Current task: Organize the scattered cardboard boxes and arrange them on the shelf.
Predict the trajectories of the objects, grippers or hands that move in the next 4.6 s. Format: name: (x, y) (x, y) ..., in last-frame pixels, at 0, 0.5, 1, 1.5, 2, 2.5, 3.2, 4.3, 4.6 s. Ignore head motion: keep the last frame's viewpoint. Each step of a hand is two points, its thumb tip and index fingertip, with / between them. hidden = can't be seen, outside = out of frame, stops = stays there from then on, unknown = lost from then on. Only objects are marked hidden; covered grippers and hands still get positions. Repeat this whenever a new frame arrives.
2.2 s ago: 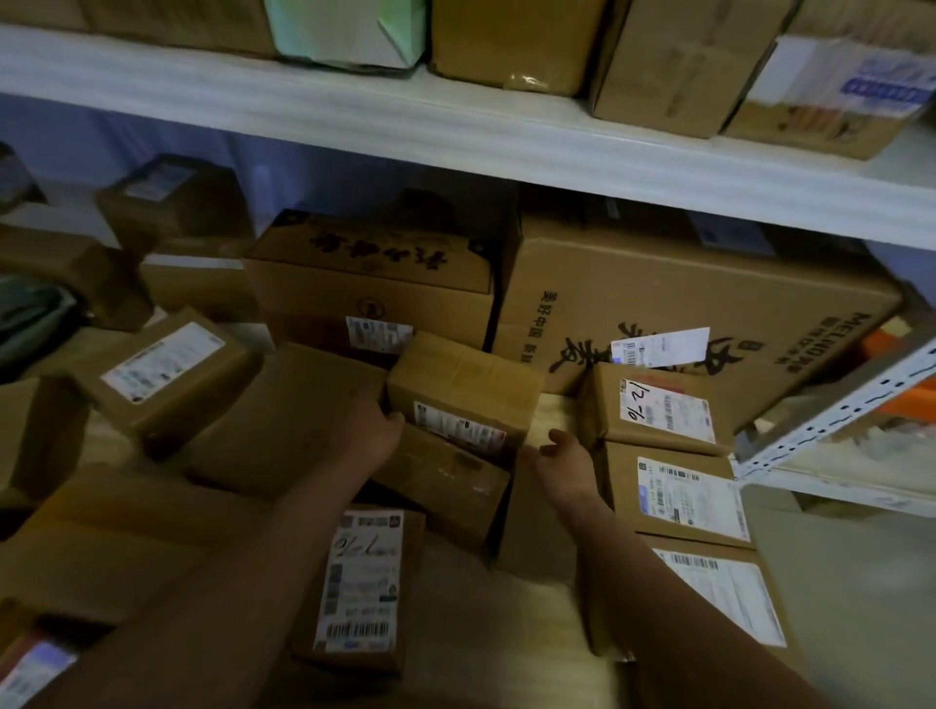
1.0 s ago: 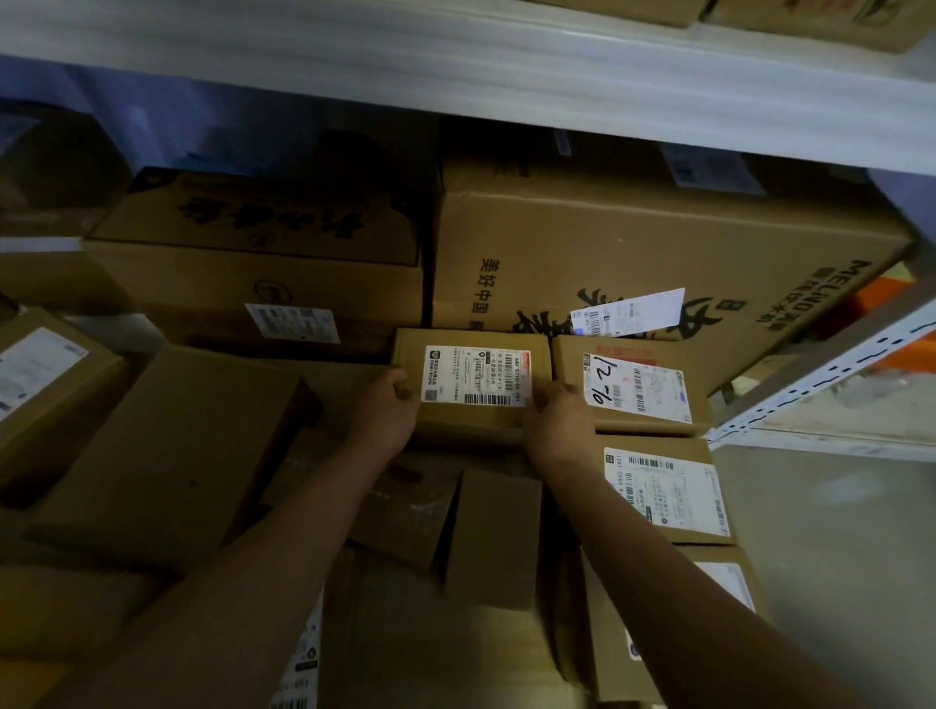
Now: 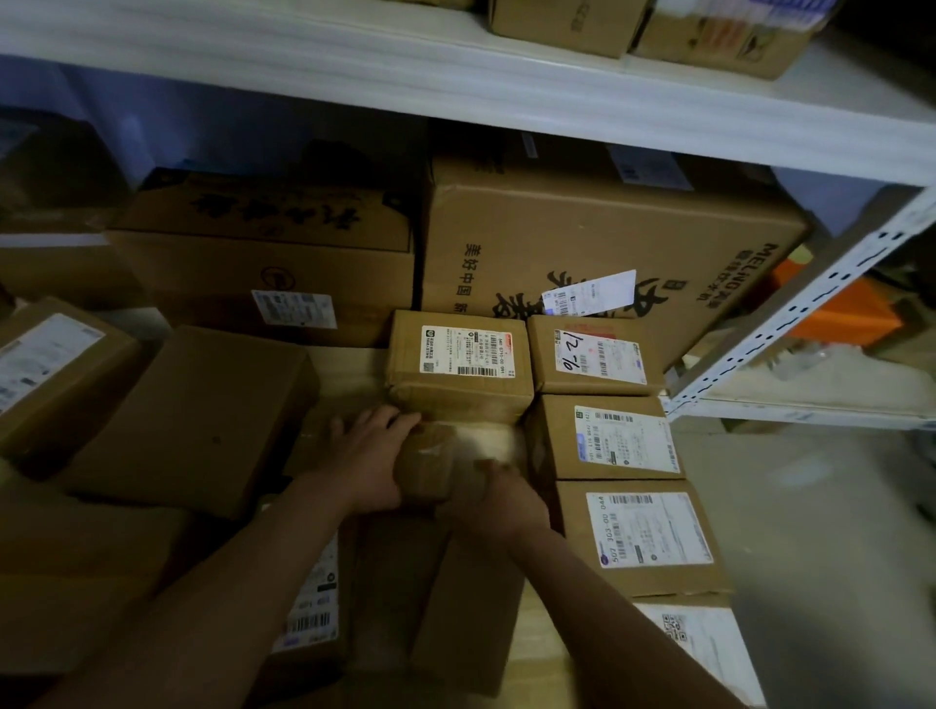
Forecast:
small box with taped-over label: (383, 456) (439, 434) (457, 445) (464, 434) stops
small box with handwritten label: (312, 592) (312, 592) (312, 592) (312, 592) (316, 601) (328, 583) (437, 520) (475, 508) (475, 513)
small brown box with wide label: (471, 599) (470, 613) (470, 613) (470, 613) (471, 614) (461, 677) outside stops
left hand: (407, 495)/(423, 407) (405, 390)/(389, 370) (419, 437)/(417, 431) (417, 432)/(413, 425) (326, 497)/(298, 495) (376, 608)/(276, 509) (402, 535)/(382, 507) (428, 543)/(415, 517) (380, 564)/(362, 536)
right hand: (438, 508)/(463, 465) (503, 400)/(495, 424) (536, 404)/(521, 452) (513, 450)/(525, 429) (429, 547)/(432, 539) (435, 571)/(441, 564) (470, 521)/(484, 517) (481, 545)/(483, 514) (441, 657)/(406, 595)

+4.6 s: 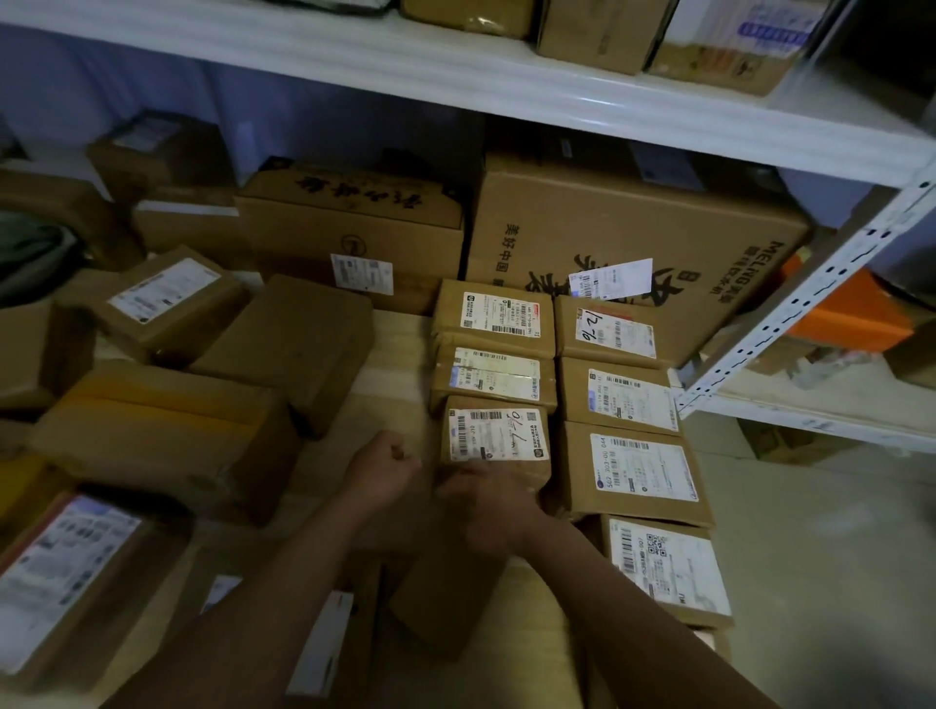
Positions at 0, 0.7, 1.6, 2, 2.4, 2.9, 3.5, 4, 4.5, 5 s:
small brown box with wide label: (446, 588) (443, 588) (471, 527) (497, 540) (500, 520) (505, 512) stops
wide flat box with large label: (285, 629) (285, 629) (285, 629) (285, 629) (285, 629) (285, 629) (359, 633) (477, 625) (487, 605) (489, 602)
left hand: (416, 455)/(403, 438) (356, 512)/(363, 495) (456, 548)/(463, 516) (484, 536)/(474, 527) (468, 526)/(455, 518) (276, 527)/(282, 531) (297, 617)/(276, 613) (417, 650)/(419, 626) (441, 623)/(439, 613) (358, 509)/(352, 522)
right hand: (458, 526)/(434, 481) (421, 623)/(464, 503) (535, 513)/(486, 519) (525, 556)/(515, 568) (528, 556)/(526, 554) (425, 598)/(422, 608) (395, 597)/(439, 593) (511, 601)/(545, 590) (512, 579)/(531, 554) (457, 514)/(443, 513)

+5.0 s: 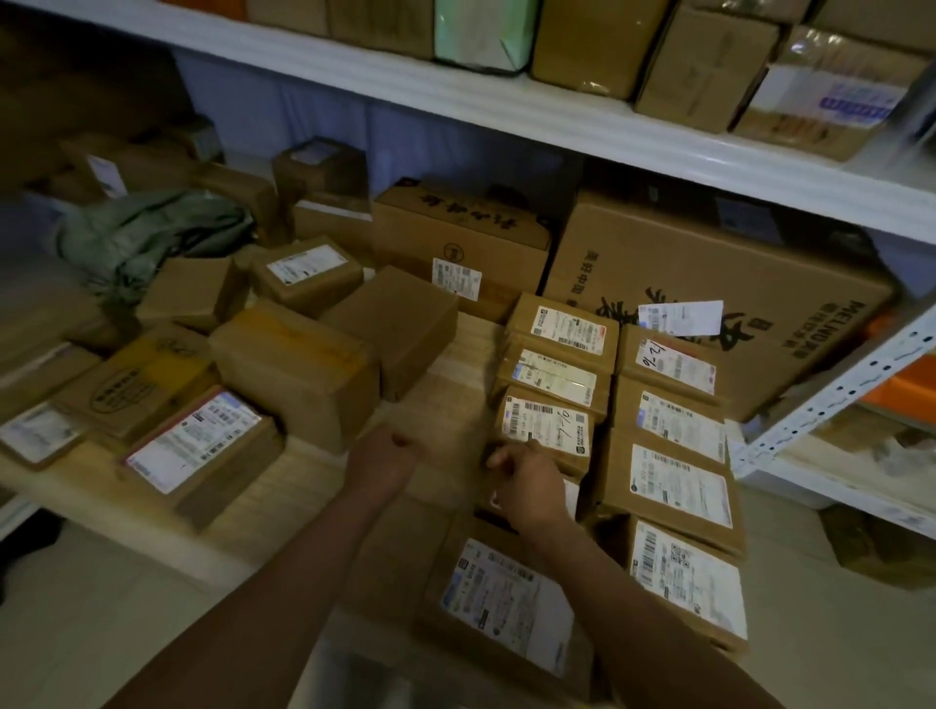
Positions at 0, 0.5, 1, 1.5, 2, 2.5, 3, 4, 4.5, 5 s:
medium brown box with label: (395, 322) (395, 322) (390, 311) (398, 315) (404, 290) (405, 274) (403, 310) (453, 306) stops
box with yellow tape: (295, 371) (295, 371) (295, 371) (295, 371) (295, 371) (295, 371) (295, 371) (295, 371) (295, 371) (282, 348)
left hand: (421, 443)/(414, 452) (362, 303)/(364, 307) (334, 295)/(333, 307) (350, 322)/(355, 321) (363, 281)/(380, 261) (407, 257)/(403, 277) (369, 282)/(356, 288) (408, 310)/(409, 290) (340, 273)/(342, 282) (263, 304)/(246, 299)
right hand: (499, 471)/(487, 467) (428, 383)/(428, 374) (392, 334)/(393, 342) (381, 346)/(404, 332) (373, 331)/(433, 307) (364, 306)/(457, 261) (444, 276)/(474, 285) (474, 341)/(488, 323) (399, 333)/(399, 340) (303, 391)/(342, 376)

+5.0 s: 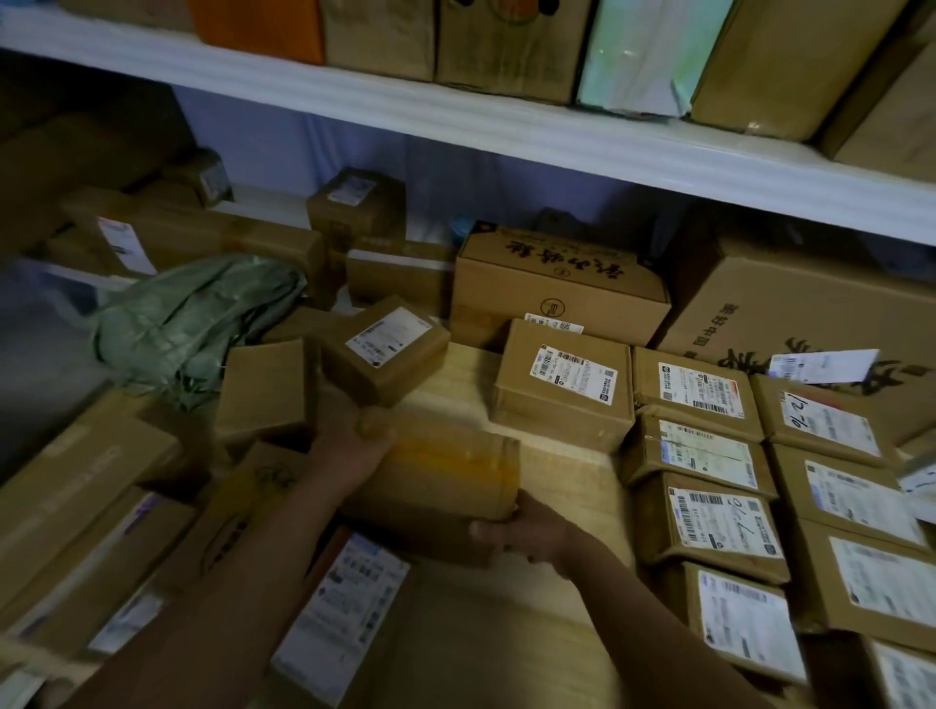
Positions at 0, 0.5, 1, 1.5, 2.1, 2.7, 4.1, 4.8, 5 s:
box with yellow tape: (431, 479) (483, 465) (562, 477) (576, 469) (492, 401) (492, 401) (567, 477) (567, 465) (567, 465)
small labelled cardboard box: (386, 348) (386, 348) (386, 348) (386, 348) (386, 348) (385, 344) (453, 351) stops
left hand: (396, 424)/(359, 409) (405, 412)/(411, 434) (497, 472)/(488, 462) (490, 467)/(481, 460) (328, 345)/(330, 349) (356, 341)/(341, 334) (470, 432)/(464, 444) (370, 392)/(371, 387) (268, 382)/(229, 374)
right hand: (467, 533)/(486, 491) (594, 441)/(572, 460) (613, 484)/(622, 490) (579, 453)/(585, 450) (412, 396)/(424, 390) (400, 378)/(417, 385) (518, 415)/(541, 422) (419, 391)/(413, 389) (345, 404)/(348, 390)

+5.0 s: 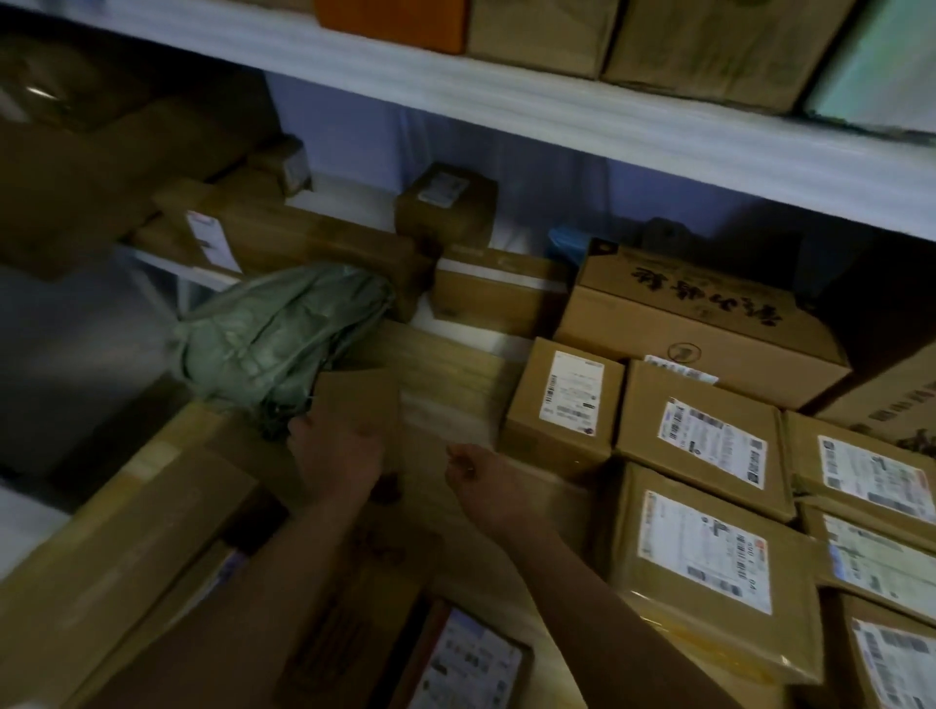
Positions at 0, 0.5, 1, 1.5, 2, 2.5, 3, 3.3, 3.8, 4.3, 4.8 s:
small tan box with label: (355, 418) (418, 415) (470, 407) (501, 470) (533, 479) (531, 493) stops
box with red stripe and large label: (465, 661) (465, 661) (465, 661) (465, 661) (465, 661) (465, 661) outside outside outside outside outside
left hand: (363, 427)/(320, 410) (394, 402)/(380, 397) (395, 366)/(412, 363) (455, 464)/(459, 452) (489, 493)/(487, 466) (413, 505)/(400, 478) (438, 640)/(427, 665) (462, 708)/(450, 603) outside/(548, 654) outside outside
right hand: (448, 463)/(448, 440) (407, 476)/(442, 413) (428, 452)/(514, 401) (552, 469)/(528, 510) (533, 512)/(609, 510) (487, 548)/(494, 539) (487, 645)/(550, 619) outside/(520, 696) outside/(654, 707) outside outside

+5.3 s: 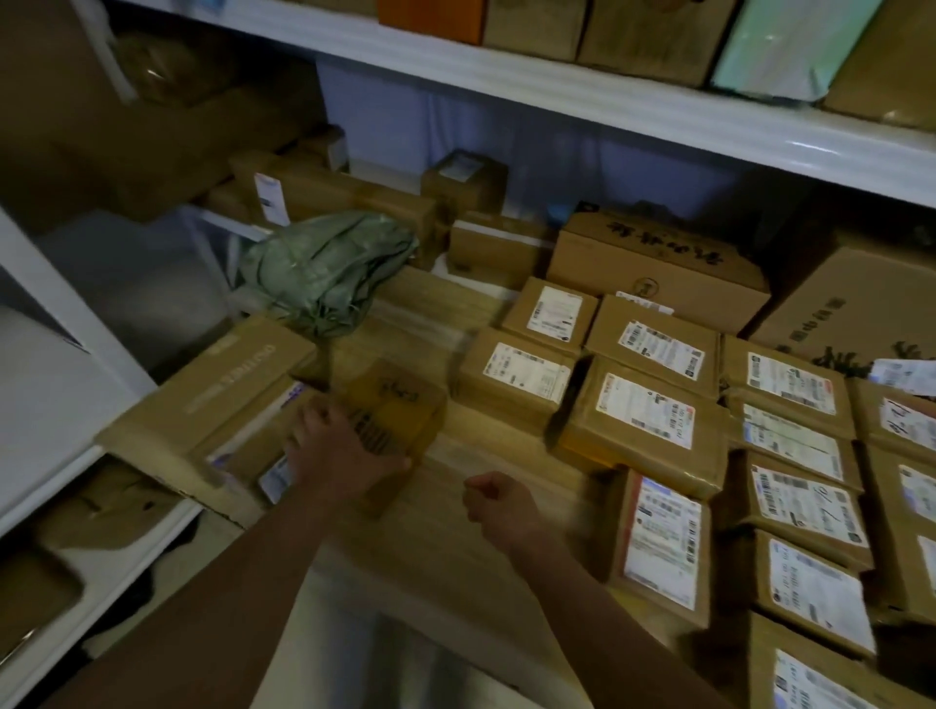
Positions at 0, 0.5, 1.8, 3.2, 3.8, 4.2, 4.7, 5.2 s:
yellow-taped box with oval logo: (380, 427) (384, 426) (536, 498) (590, 500) stops
small box with white and purple tape: (266, 441) (266, 441) (266, 441) (286, 430) (324, 436) (358, 382) (390, 387) (384, 417)
long box with white lettering: (212, 392) (212, 392) (212, 392) (212, 392) (212, 392) (234, 371) (291, 383) (305, 386)
left hand: (410, 455)/(326, 398) (422, 459)/(348, 409) (520, 537)/(510, 507) (287, 416)/(291, 427) (302, 426)/(265, 411) (230, 343)/(230, 364) (232, 383)/(227, 397) (313, 398)/(263, 374)
right hand: (465, 491)/(463, 484) (455, 493)/(454, 485) (548, 506)/(554, 497) (378, 458)/(384, 439) (328, 422)/(338, 437) (326, 386)/(321, 393) (361, 385)/(366, 393) (359, 408)/(375, 425)

